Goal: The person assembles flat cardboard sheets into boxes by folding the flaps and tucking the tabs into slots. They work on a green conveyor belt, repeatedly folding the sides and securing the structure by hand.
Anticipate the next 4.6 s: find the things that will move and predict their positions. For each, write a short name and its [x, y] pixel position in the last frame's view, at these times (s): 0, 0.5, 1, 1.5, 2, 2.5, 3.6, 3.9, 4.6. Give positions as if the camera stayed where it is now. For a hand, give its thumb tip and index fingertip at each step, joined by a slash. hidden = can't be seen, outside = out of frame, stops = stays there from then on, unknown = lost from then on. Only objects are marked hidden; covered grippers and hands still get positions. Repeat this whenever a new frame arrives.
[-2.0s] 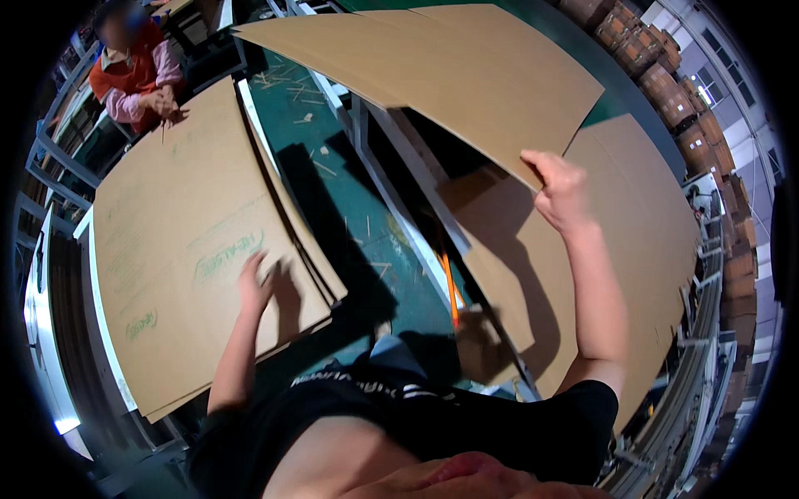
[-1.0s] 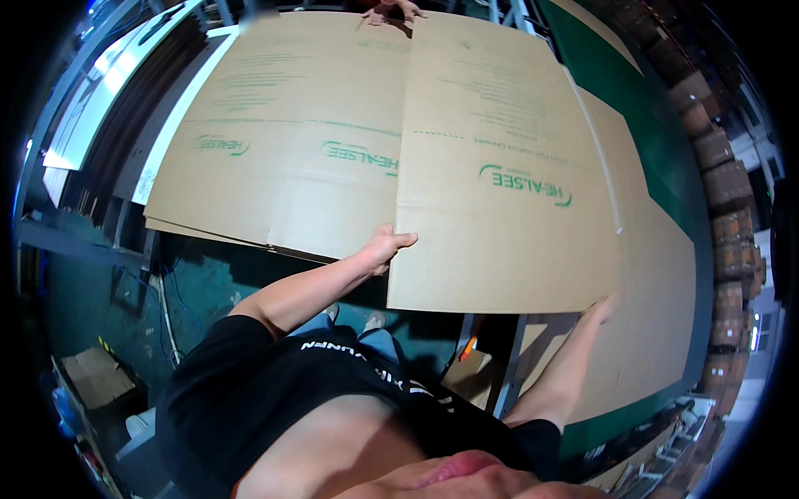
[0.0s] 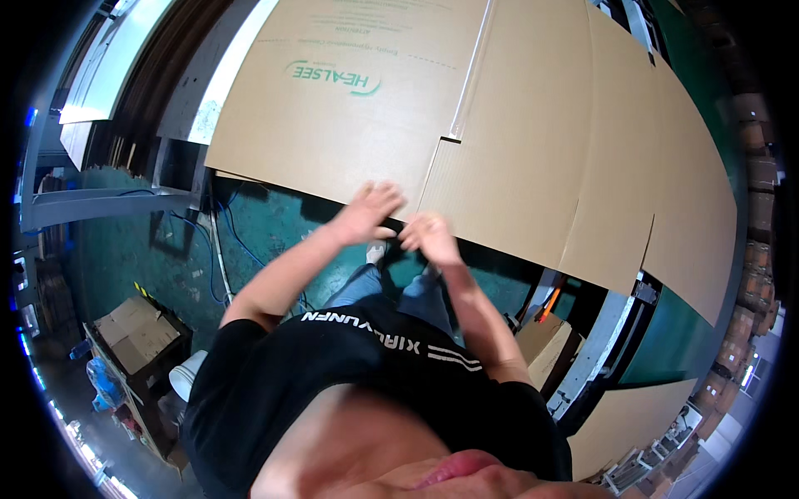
brown cardboard box blank with green print: [456, 119] [506, 119] [544, 131] [487, 122] [432, 110] [434, 104] [432, 71] [416, 70] [426, 80]
left hand: [385, 228]/[397, 194] [409, 225]/[422, 195] [398, 208]/[409, 177] [414, 206]/[421, 177] [450, 143]/[443, 115] [458, 126]/[457, 112] [410, 206]/[411, 190] [406, 227]/[413, 218] [410, 218]/[419, 206]
right hand: [412, 223]/[410, 221] [455, 195]/[474, 172] [626, 264]/[629, 264] [617, 235]/[639, 216] [506, 211]/[500, 182] [512, 217]/[503, 190] [585, 166]/[585, 165] [598, 162]/[582, 165] [600, 173]/[598, 188]

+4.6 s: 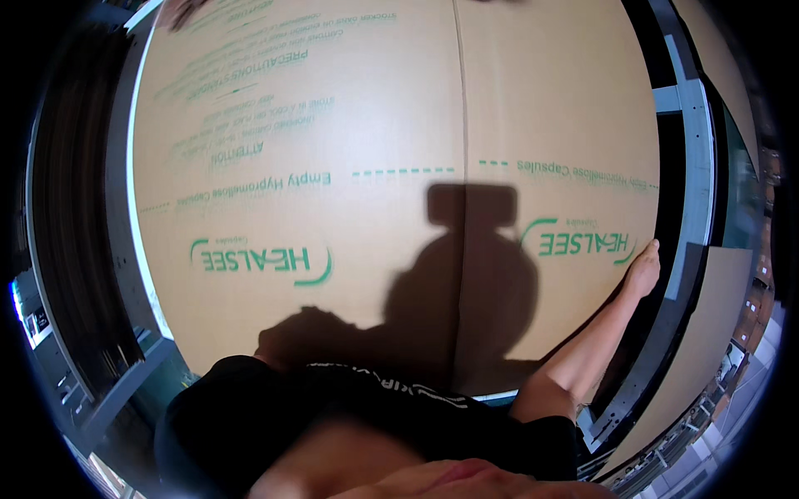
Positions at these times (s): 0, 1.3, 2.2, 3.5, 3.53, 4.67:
brown cardboard box blank with green print: [399, 175] [431, 308] [499, 122] [606, 355] [606, 355] hidden
brown cardboard box blank with green print: [693, 349] [693, 349] [748, 172] [750, 284] [745, 275] [534, 348]
left hand: [435, 368]/[441, 352] [444, 371]/[460, 348] [408, 355]/[387, 336] [688, 351]/[686, 336] [687, 350]/[685, 335] [167, 368]/[145, 360]
right hand: [655, 240]/[649, 245] [633, 214]/[626, 219] [701, 212]/[703, 203] unknown

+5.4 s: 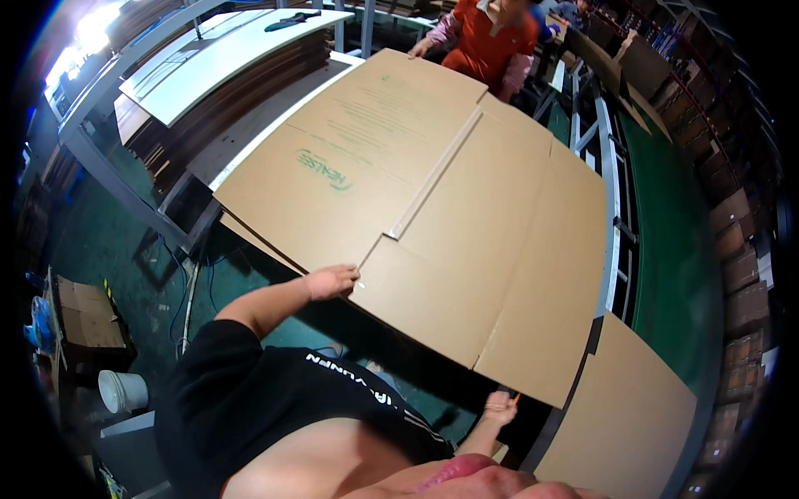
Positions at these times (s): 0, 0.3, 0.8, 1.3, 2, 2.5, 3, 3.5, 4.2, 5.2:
brown cardboard box blank with green print: [424, 218] [420, 219] [378, 216] [376, 231] [375, 207] [381, 191] [385, 190] [387, 190] [368, 215] [410, 207]
left hand: [343, 297]/[349, 288] [332, 294]/[341, 284] [341, 296]/[350, 284] [340, 299]/[352, 277] [318, 301]/[340, 297] [294, 295]/[314, 296] [292, 294]/[311, 297] [292, 297]/[310, 301] [328, 322]/[342, 316] [325, 289]/[346, 267]
right hand: [514, 404]/[509, 401] [553, 377]/[556, 376] [435, 317]/[438, 274] [369, 310]/[365, 285] [522, 288]/[511, 294] [519, 291]/[507, 299] [523, 293]/[513, 303] [522, 288]/[512, 299] [516, 279]/[511, 300] [510, 414]/[525, 411]

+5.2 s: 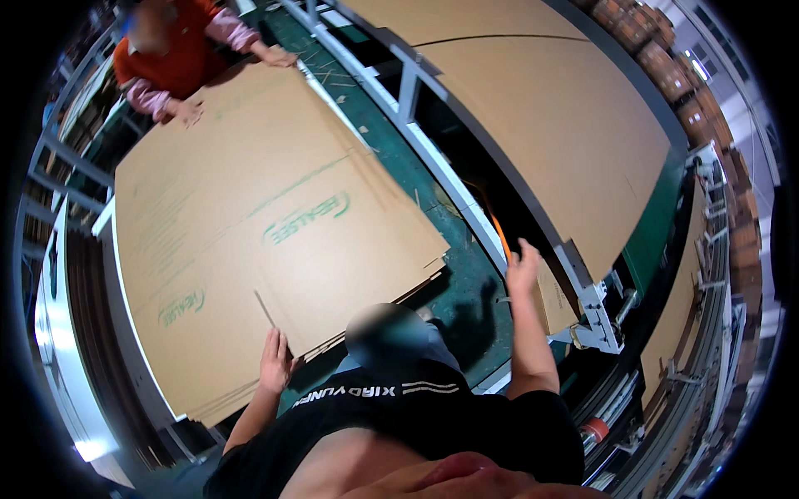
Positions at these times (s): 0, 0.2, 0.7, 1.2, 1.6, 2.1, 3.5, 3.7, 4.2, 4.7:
brown cardboard box blank with green print: [256, 231] [256, 228] [243, 208] [239, 216] [239, 216] [239, 216] hidden hidden hidden hidden
brown cardboard box blank with green print: [556, 131] [555, 119] [555, 91] [557, 58] [517, 51] [483, 50] [270, 277] [287, 260] [277, 280] [234, 308]
left hand: [296, 362]/[282, 335] [292, 363]/[275, 339] [298, 345]/[270, 331] [439, 192]/[437, 167] [497, 120]/[496, 124] [463, 87]/[454, 92] [303, 361]/[292, 338] [299, 355]/[292, 338] [306, 355]/[295, 334] [312, 352]/[291, 330]
right hand: [514, 256]/[521, 240] [576, 264]/[589, 249] [548, 182]/[545, 172] [538, 44]/[536, 34] [616, 50]/[616, 52] [536, 95]/[533, 94] [445, 269]/[429, 275] [526, 201]/[516, 201] [477, 209]/[480, 182] [325, 328]/[310, 319]

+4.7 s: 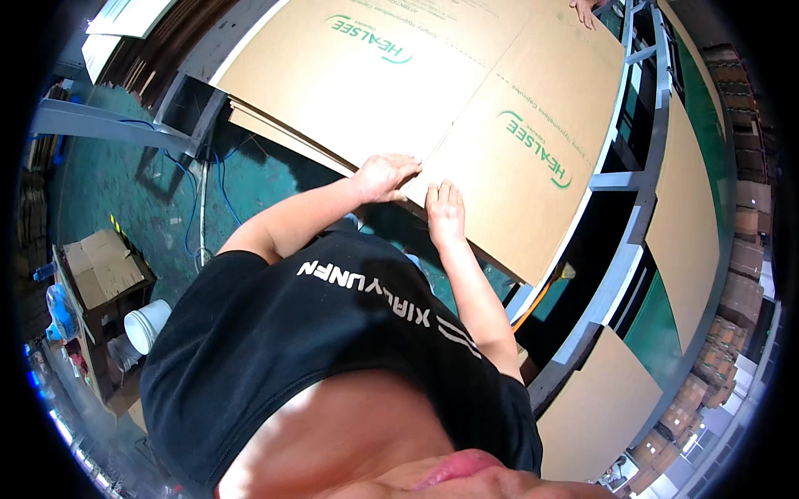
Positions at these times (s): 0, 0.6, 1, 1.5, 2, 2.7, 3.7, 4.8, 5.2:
brown cardboard box blank with green print: [443, 106] [534, 86] [552, 122] [495, 60] [472, 71] [587, 128] [566, 109] [507, 87] [516, 93]
left hand: [402, 198]/[418, 168] [414, 202]/[420, 173] [418, 208]/[421, 170] [417, 210]/[434, 174] [412, 208]/[434, 178] [410, 206]/[415, 151] [414, 211]/[417, 155] [416, 209]/[424, 156] [417, 207]/[428, 157]
right hand: [436, 202]/[438, 183] [420, 206]/[421, 185] [418, 209]/[423, 196] [424, 212]/[435, 182] [541, 248]/[547, 256] [415, 191]/[420, 186] [427, 230]/[424, 200] [424, 214]/[427, 193] [427, 213]/[431, 191]

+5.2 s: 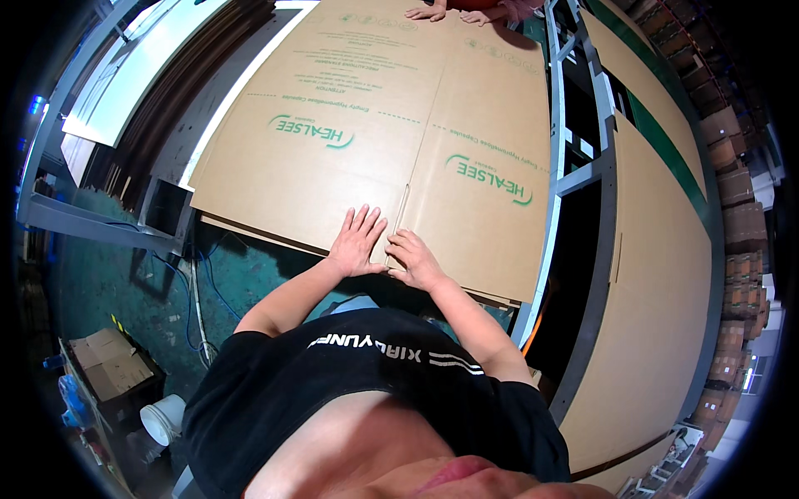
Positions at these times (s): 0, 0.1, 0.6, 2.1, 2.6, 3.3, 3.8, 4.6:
brown cardboard box blank with green print: [387, 143] [390, 144] [417, 126] [675, 256] stops
brown cardboard box blank with green print: [624, 469] [624, 469] [624, 469] [654, 359] [644, 371] [696, 353] [677, 294] [669, 254]
left hand: [384, 267]/[382, 218] [385, 268]/[391, 222] [383, 271]/[395, 226] [606, 324]/[599, 315] [667, 241]/[664, 238] [677, 111]/[679, 116] [630, 311]/[621, 308] [607, 228]/[602, 222]
right hand: [394, 270]/[391, 249] [413, 262]/[414, 239] [560, 200]/[557, 204] [544, 396]/[549, 394] [514, 482]/[514, 486] outside [662, 363]/[656, 364] [647, 342]/[628, 334]

